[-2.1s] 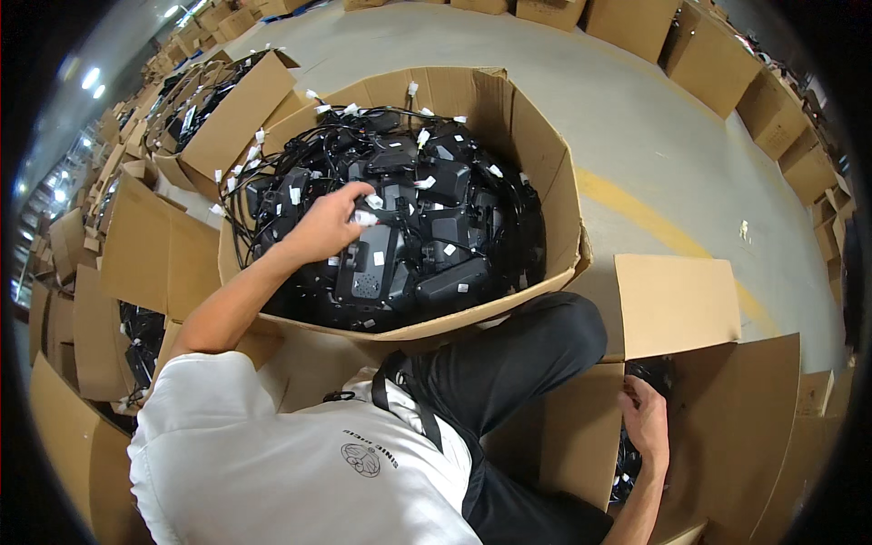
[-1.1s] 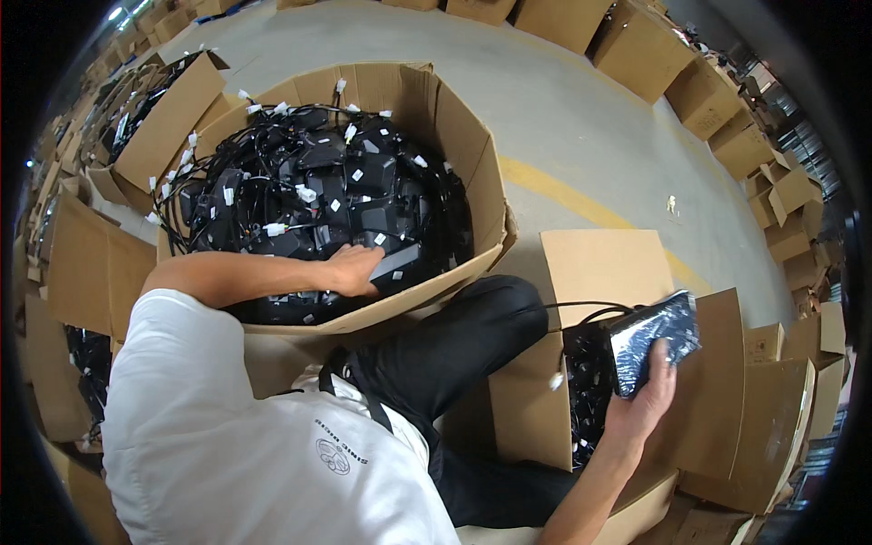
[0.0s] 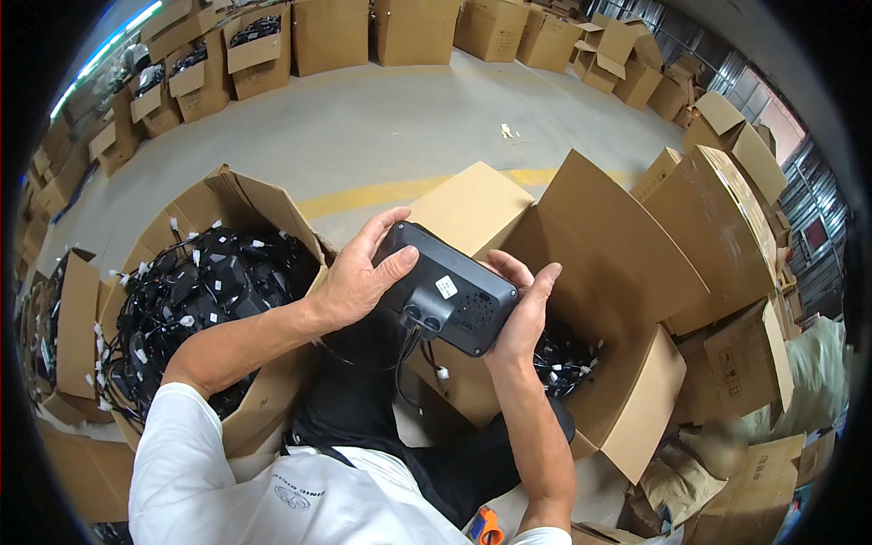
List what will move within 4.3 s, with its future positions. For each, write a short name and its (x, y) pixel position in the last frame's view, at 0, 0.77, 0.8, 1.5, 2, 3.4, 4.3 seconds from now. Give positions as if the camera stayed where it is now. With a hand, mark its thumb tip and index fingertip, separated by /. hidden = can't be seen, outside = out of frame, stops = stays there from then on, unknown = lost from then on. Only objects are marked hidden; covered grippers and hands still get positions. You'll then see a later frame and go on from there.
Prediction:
black monitor with cable: (447, 286) (569, 267) (570, 259) (481, 336) (482, 335) (479, 332) hidden
left hand: (416, 252)/(413, 216) (563, 282)/(568, 239) (571, 284)/(573, 243) (463, 319)/(445, 300) (455, 322)/(457, 299) (430, 321)/(446, 295) (231, 295)/(224, 264)
right hand: (555, 264)/(492, 256) (621, 238)/(633, 221) (627, 234)/(637, 216) (491, 338)/(492, 335) (485, 342)/(484, 340) (501, 334)/(500, 326) (529, 345)/(528, 337)

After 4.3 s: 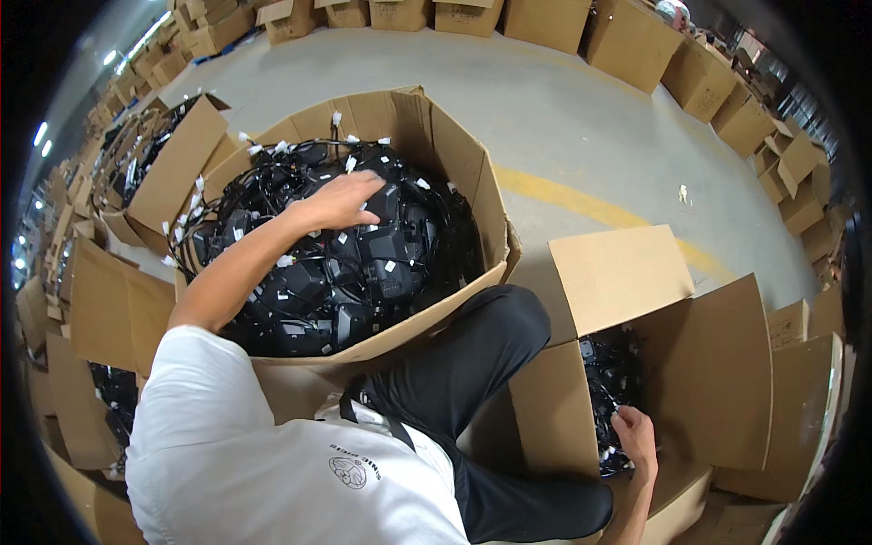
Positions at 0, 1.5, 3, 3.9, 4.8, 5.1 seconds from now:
black monitor with cable: (377, 200) (578, 349) (721, 396) (578, 393) hidden hidden
black monitor with cable: hidden (381, 125) (682, 434) hidden hidden hidden
left hand: (374, 220)/(382, 186) (352, 111)/(357, 103) (678, 408)/(700, 406) (647, 348)/(677, 329) (644, 360)/(675, 341) (640, 363)/(672, 343)
right hand: (616, 421)/(619, 413) (556, 373)/(595, 325) (728, 424)/(696, 408) (542, 401)/(562, 390) (544, 391)/(535, 392) (535, 388)/(537, 397)

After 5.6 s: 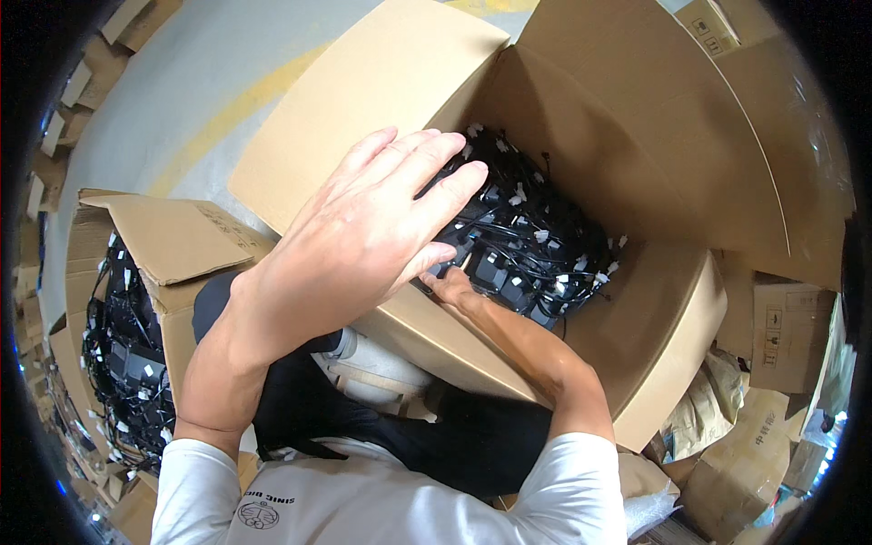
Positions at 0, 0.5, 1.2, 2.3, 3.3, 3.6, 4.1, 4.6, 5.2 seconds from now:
black monitor with cable: (447, 259) (412, 259) stops
black monitor with cable: hidden hidden hidden (98, 365) (208, 314) (248, 340) (206, 382) (79, 446) (95, 419)
black monitor with cable: hidden hidden hidden hidden hidden hidden (94, 390) (52, 378) hidden
left hand: (438, 252)/(481, 166) (395, 258)/(439, 167) (395, 210)/(401, 161) (106, 379)/(83, 347) (188, 346)/(181, 337) (147, 343)/(142, 339) (68, 380)/(66, 358) unknown
right hand: (422, 275)/(442, 279) (409, 219)/(436, 178) (433, 218)/(445, 194) (160, 380)/(121, 295) (233, 360)/(242, 326) (267, 386)/(286, 346) (232, 423)/(233, 385) (123, 495)/(98, 451) (133, 428)/(66, 378)

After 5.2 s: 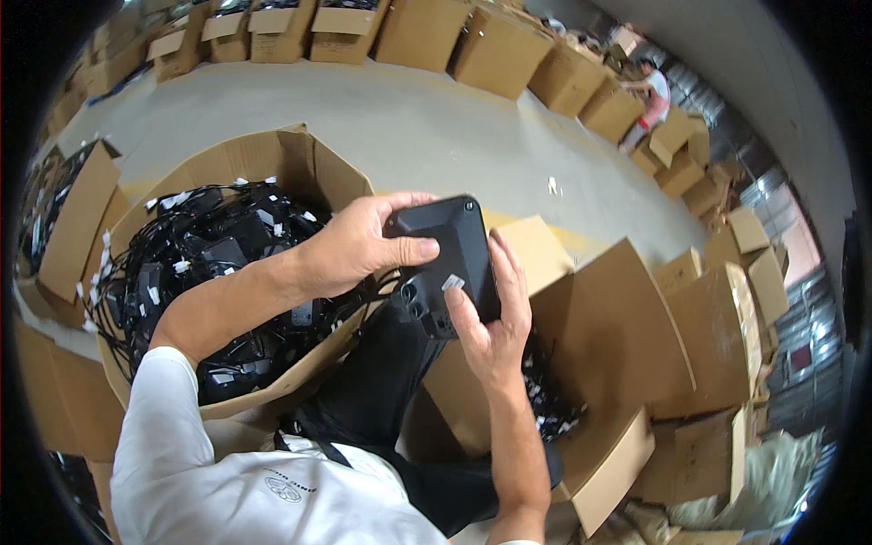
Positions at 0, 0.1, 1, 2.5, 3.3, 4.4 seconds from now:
black monitor with cable: (443, 259) (462, 257) (567, 389) hidden hidden hidden
black monitor with cable: hidden hidden hidden hidden (407, 223) (422, 268)
left hand: (441, 245)/(453, 211) (467, 251)/(476, 206) (528, 334)/(562, 320) (230, 202)/(222, 175) (345, 201)/(351, 201) (411, 236)/(408, 198)
right hand: (452, 289)/(498, 238) (468, 293)/(513, 240) (583, 402)/(572, 402) (543, 412)/(545, 415) (391, 262)/(397, 240) (460, 288)/(484, 269)

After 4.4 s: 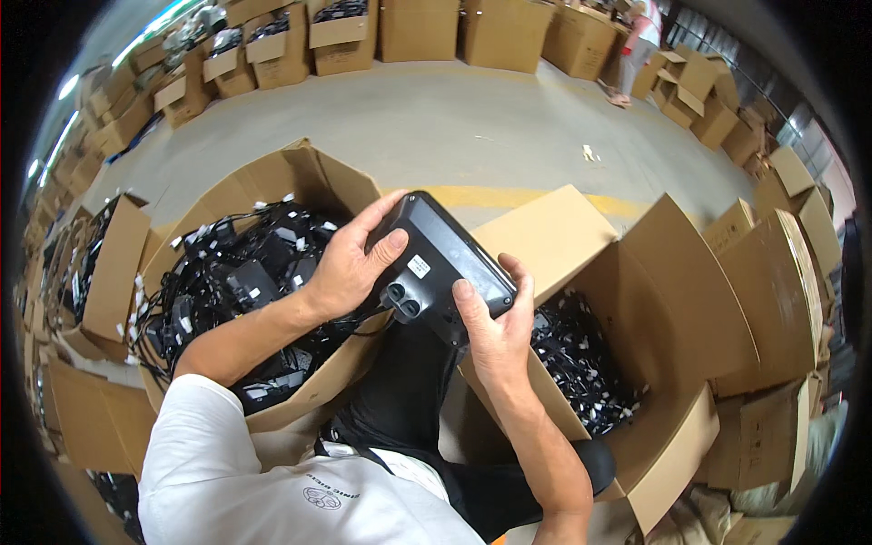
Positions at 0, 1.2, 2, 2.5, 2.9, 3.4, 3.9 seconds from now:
black monitor with cable: (439, 266) (608, 403) (587, 417) (578, 413) (579, 408) stops
left hand: (406, 234)/(405, 194) (597, 327)/(621, 311) (602, 335)/(624, 316) (603, 340)/(625, 320) (604, 340)/(627, 319) (593, 338)/(615, 314) (583, 355)/(605, 331)
right hand: (468, 284)/(503, 258) (589, 436)/(586, 444) (552, 464)/(568, 458) (549, 468)/(574, 459) (551, 467)/(574, 455) (581, 426)/(597, 429) (590, 396)/(603, 406)

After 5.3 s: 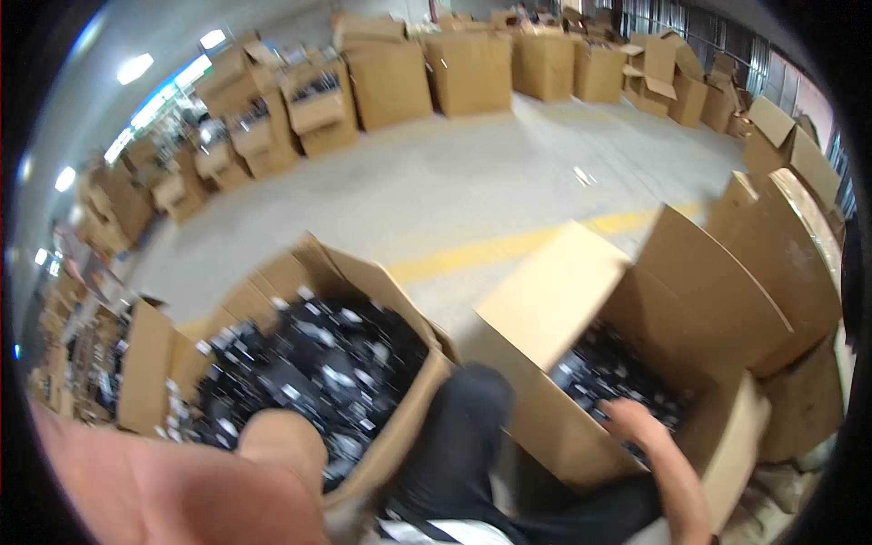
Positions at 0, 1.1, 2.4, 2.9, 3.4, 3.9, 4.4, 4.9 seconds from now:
black monitor with cable: hidden (274, 420) (529, 380) (583, 460) (680, 452) (723, 340) (665, 393) (679, 394)
black monitor with cable: hidden hidden (213, 347) (579, 388) (700, 414) hidden hidden hidden
left hand: (398, 426)/(327, 324) (280, 421)/(261, 400) (198, 367)/(187, 354) (532, 456)/(539, 382) (659, 388)/(660, 404) (718, 365)/(708, 353) (667, 398)/(656, 401) (675, 411)/(658, 405)
right hand: (602, 425)/(604, 411) (575, 389)/(573, 370) (541, 427)/(553, 370) (608, 470)/(645, 419) (727, 457)/(727, 441) (648, 460)/(640, 438) (657, 461)/(660, 441) (641, 468)/(643, 451)

